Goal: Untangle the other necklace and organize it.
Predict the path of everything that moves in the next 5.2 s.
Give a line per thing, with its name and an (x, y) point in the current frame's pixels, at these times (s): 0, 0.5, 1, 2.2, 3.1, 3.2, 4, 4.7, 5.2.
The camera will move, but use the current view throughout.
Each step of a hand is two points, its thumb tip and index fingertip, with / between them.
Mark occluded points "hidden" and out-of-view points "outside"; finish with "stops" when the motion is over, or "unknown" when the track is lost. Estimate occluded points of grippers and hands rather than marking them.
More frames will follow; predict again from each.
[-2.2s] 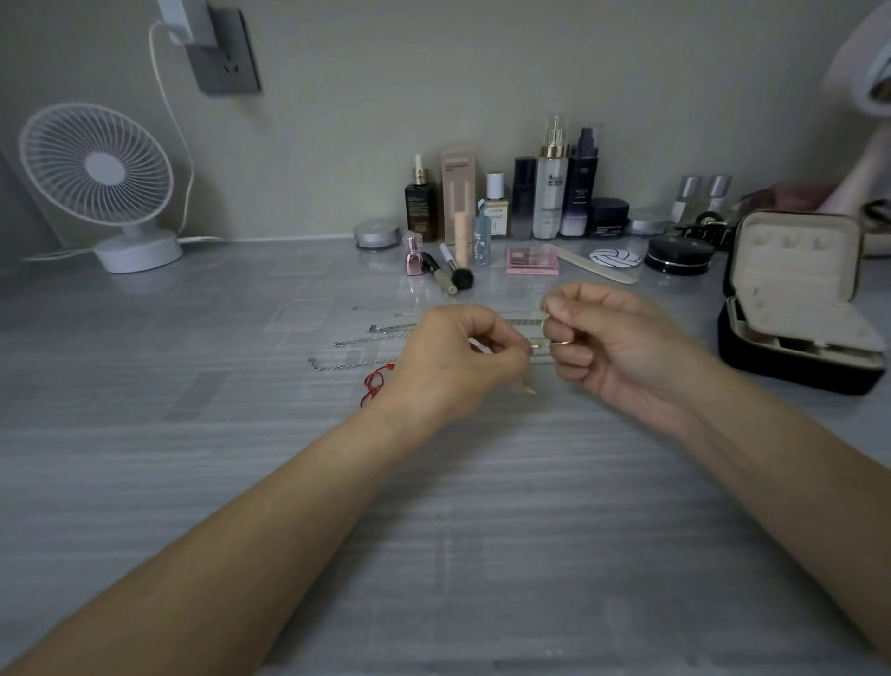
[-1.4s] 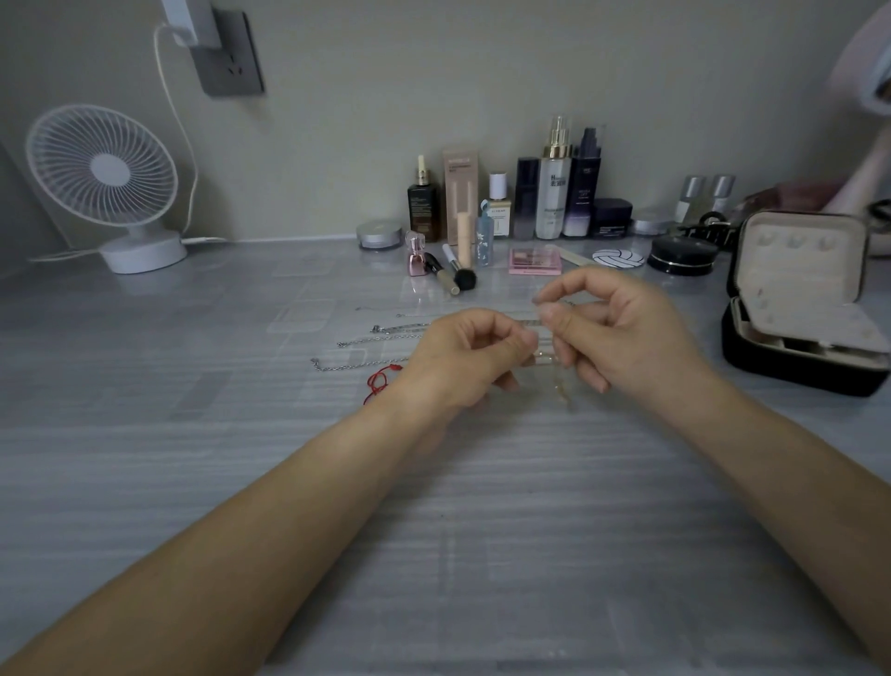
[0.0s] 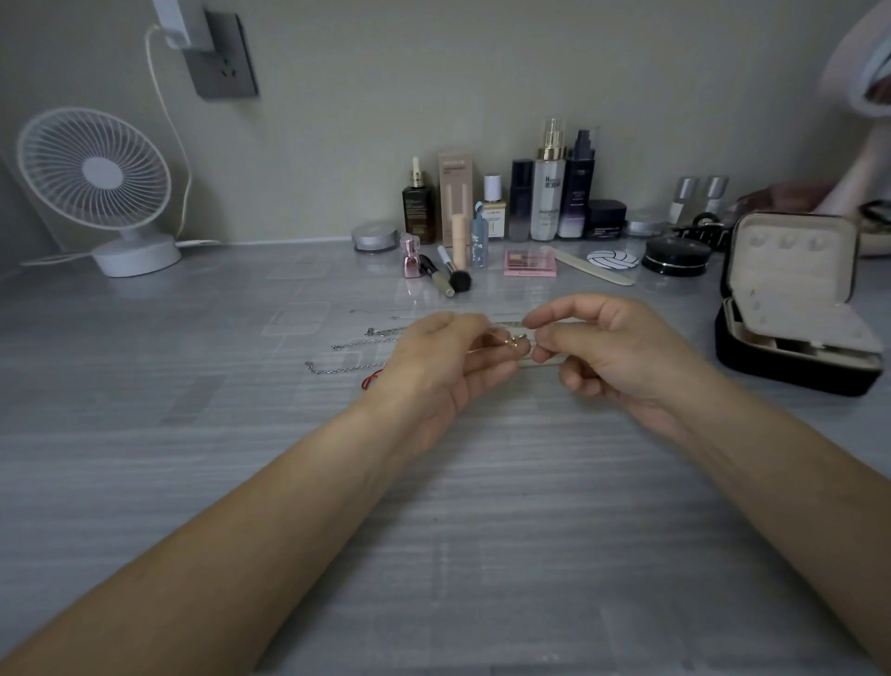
thin gold pendant necklace: (517, 342) (518, 356) (501, 344) (524, 340) (510, 395) (511, 396) (509, 390) (519, 381) (529, 363)
left hand: (492, 318)/(502, 328) (508, 306)/(512, 323) (488, 301)/(493, 315) (511, 336)/(498, 317) (515, 370)/(498, 341) (512, 372)/(501, 341) (506, 368)/(506, 339) (510, 365)/(523, 334) (531, 346)/(539, 345)
right hand: (529, 338)/(520, 326) (523, 332)/(522, 318) (506, 345)/(499, 351) (530, 315)/(529, 323) (511, 372)/(511, 378) (510, 372)/(513, 378) (508, 370)/(507, 373) (523, 364)/(519, 359) (528, 350)/(531, 350)

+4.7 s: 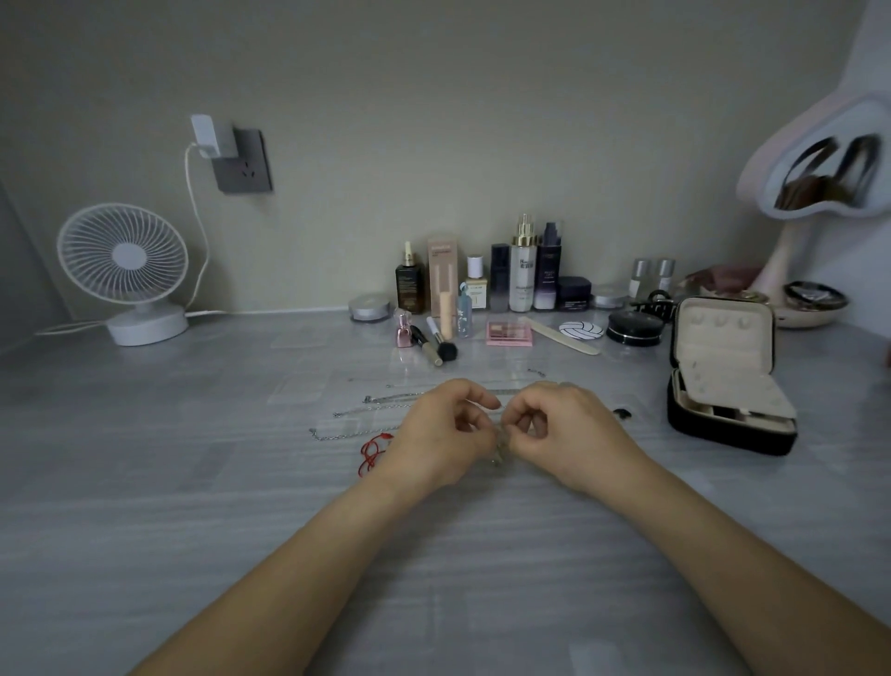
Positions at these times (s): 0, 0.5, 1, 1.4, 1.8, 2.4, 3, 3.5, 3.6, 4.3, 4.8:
thin gold pendant necklace: (498, 446) (506, 431) (507, 440) (509, 435) (509, 422) (512, 421) (497, 417) (495, 423) (499, 421) (494, 426) (491, 430)
left hand: (491, 432)/(500, 406) (508, 416)/(515, 415) (506, 427)/(505, 432) (505, 413)/(501, 420) (494, 400)/(492, 410) (496, 416)/(513, 407) (481, 399)/(486, 395) (471, 397)/(480, 395) (478, 402)/(499, 403) (492, 387)/(499, 417) (495, 394)/(499, 418)
right hand: (502, 431)/(499, 427) (505, 419)/(508, 420) (508, 431)/(514, 427) (508, 431)/(518, 430) (509, 415)/(515, 415) (515, 411)/(515, 394) (512, 403)/(513, 406) (520, 388)/(525, 404) (519, 385)/(527, 402) (511, 392)/(521, 419) (497, 413)/(506, 419)

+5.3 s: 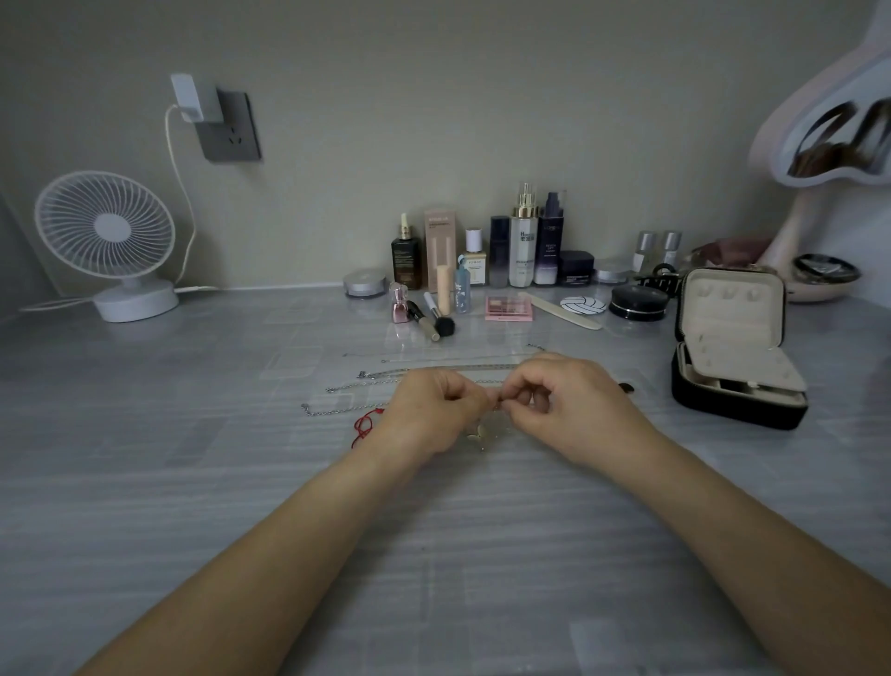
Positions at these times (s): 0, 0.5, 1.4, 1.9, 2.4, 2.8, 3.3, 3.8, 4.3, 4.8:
thin gold pendant necklace: (482, 429) (482, 435) (500, 402) (502, 410) (507, 406) (505, 411) (504, 417) (503, 420) (500, 434) (502, 425)
left hand: (496, 388)/(499, 403) (489, 400)/(500, 405) (492, 386)/(494, 390) (498, 392)/(501, 398) (495, 396)/(498, 400) (504, 397)/(507, 401) (494, 404)/(492, 403) (484, 408)/(487, 410) (480, 411)/(485, 416) (485, 398)/(486, 408)
right hand: (499, 406)/(497, 405) (495, 406)/(496, 402) (505, 397)/(507, 398) (499, 395)/(503, 395) (503, 388)/(506, 392) (499, 389)/(502, 395) (502, 404)/(506, 401) (510, 403)/(510, 402) (509, 417)/(510, 416) (510, 409)/(494, 401)

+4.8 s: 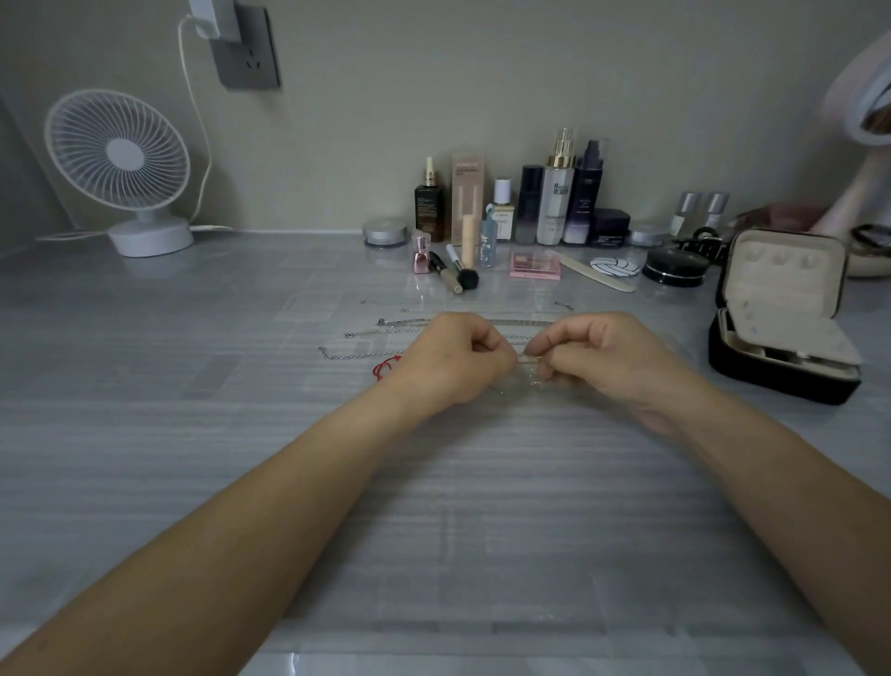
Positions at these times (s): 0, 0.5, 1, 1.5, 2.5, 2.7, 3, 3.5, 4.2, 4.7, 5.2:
thin gold pendant necklace: (529, 379) (513, 386) (520, 392) (519, 388) (512, 368) (520, 380) (523, 381) (518, 378) (526, 373) (532, 344) (545, 348)
left hand: (512, 350)/(512, 361) (516, 351)/(515, 362) (513, 358)/(520, 365) (521, 351)/(523, 355) (519, 343)/(520, 349) (520, 342)/(519, 350) (519, 345)/(521, 351) (518, 346)/(519, 351) (492, 327)/(491, 339) (476, 310)/(480, 317) (495, 344)/(496, 352)
right hand: (538, 363)/(522, 353) (518, 356)/(518, 359) (521, 370)/(525, 371) (521, 349)/(532, 367) (528, 340)/(532, 353) (518, 352)/(518, 352) (527, 356)/(532, 356) (525, 351)/(522, 353) (554, 336)/(551, 334) (578, 311)/(574, 315) (566, 288)/(571, 305)

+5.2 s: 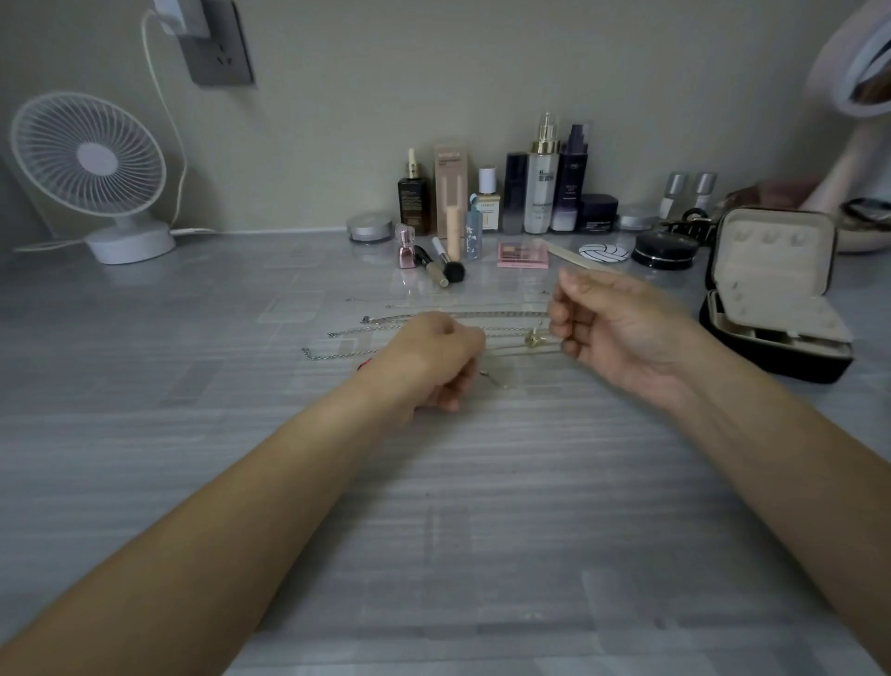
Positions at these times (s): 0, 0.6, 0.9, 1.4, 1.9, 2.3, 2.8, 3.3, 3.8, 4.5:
thin gold pendant necklace: (529, 339) (527, 339) (536, 341) (518, 328) (520, 317) (514, 307) (515, 299) (508, 315) (508, 330) (519, 345)
left hand: (479, 337)/(480, 345) (519, 315)/(524, 328) (533, 344)/(533, 344) (497, 315)/(503, 317) (482, 298)/(486, 299) (470, 295)/(474, 298) (479, 285)/(488, 291) (479, 285)/(483, 290) (500, 298)/(499, 302) (509, 300)/(516, 304)
right hand: (547, 276)/(553, 294) (529, 306)/(514, 313) (531, 306)/(508, 303) (548, 284)/(542, 298) (567, 265)/(539, 274) (574, 259)/(571, 276) (532, 311)/(543, 322) (521, 323)/(517, 334) (515, 313)/(508, 305) (524, 298)/(519, 313)

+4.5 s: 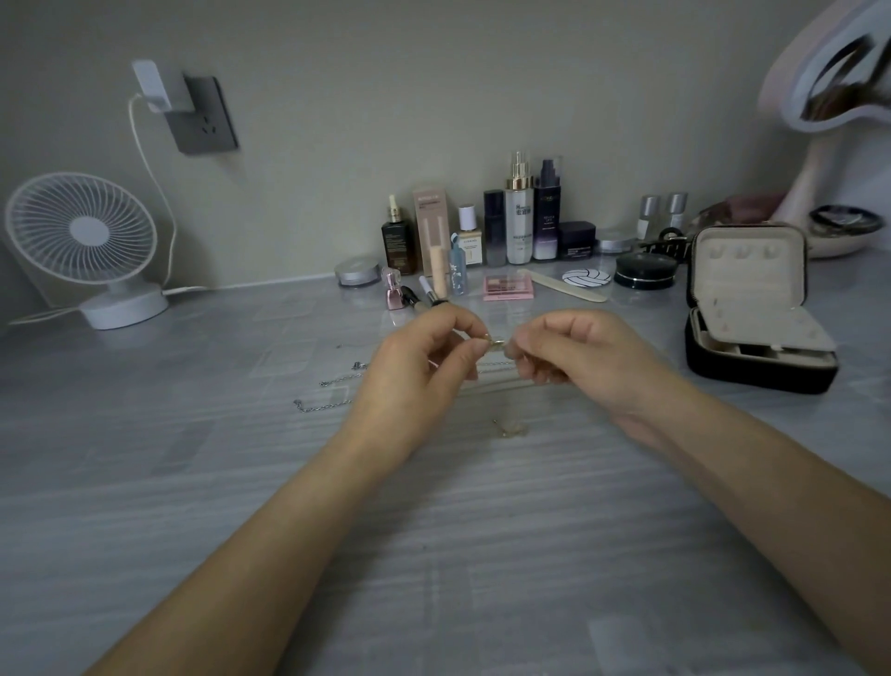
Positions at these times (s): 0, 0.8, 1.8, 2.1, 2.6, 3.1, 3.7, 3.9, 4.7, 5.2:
thin gold pendant necklace: (505, 383) (494, 367) (500, 370) (500, 406) (497, 420) (549, 423) (536, 427) stops
left hand: (490, 340)/(497, 345) (452, 302)/(457, 343) (454, 319)/(453, 346) (480, 350)/(489, 375) (506, 366)/(500, 390) (512, 395)/(514, 394) (498, 380)/(502, 390) (505, 377)/(507, 389) (505, 387)/(506, 391) (496, 376)/(495, 385)
right hand: (506, 336)/(502, 352) (544, 288)/(542, 299) (561, 319)/(572, 328) (539, 365)/(561, 381) (490, 412)/(471, 384) (515, 339)/(518, 341) (537, 366)/(548, 383) (519, 396)/(498, 379) (497, 370)/(500, 373) (500, 364)/(505, 368)

